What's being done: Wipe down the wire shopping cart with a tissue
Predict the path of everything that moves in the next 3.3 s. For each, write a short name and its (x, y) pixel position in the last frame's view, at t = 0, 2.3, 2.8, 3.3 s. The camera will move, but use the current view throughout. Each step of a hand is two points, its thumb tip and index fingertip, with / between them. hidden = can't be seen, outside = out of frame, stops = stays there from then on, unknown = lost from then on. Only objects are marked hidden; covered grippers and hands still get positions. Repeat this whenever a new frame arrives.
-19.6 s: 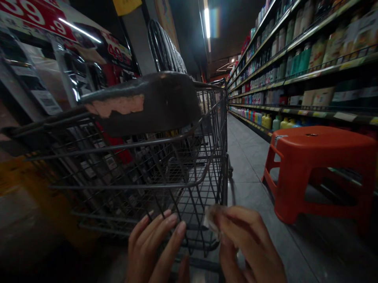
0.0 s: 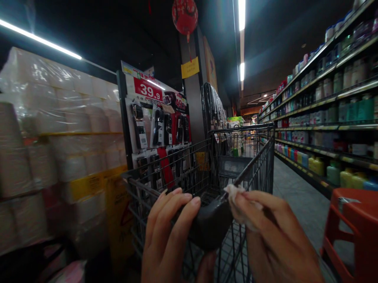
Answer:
crumpled white tissue: (236, 198) (237, 200) (234, 209) (256, 187)
dark wire shopping cart: (213, 189) (222, 195) (227, 196) (231, 197)
left hand: (198, 240)/(199, 203) (206, 237)/(201, 201) unknown
right hand: (248, 220)/(229, 207) (245, 230)/(235, 206) (238, 238)/(229, 221) (258, 197)/(254, 183)

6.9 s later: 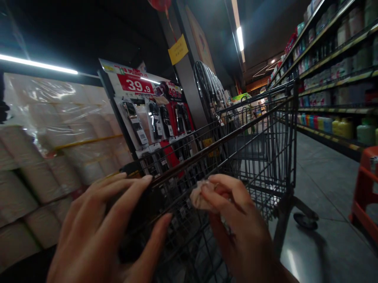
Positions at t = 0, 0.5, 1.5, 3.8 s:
crumpled white tissue: (201, 196) (212, 206) (212, 208) (229, 196)
left hand: (159, 217)/(146, 180) (165, 209)/(165, 170) (182, 202)/(163, 172) (209, 235)/(210, 209)
right hand: (220, 208)/(202, 193) (225, 217)/(207, 208) (230, 233)/(207, 217) (236, 208)/(224, 198)

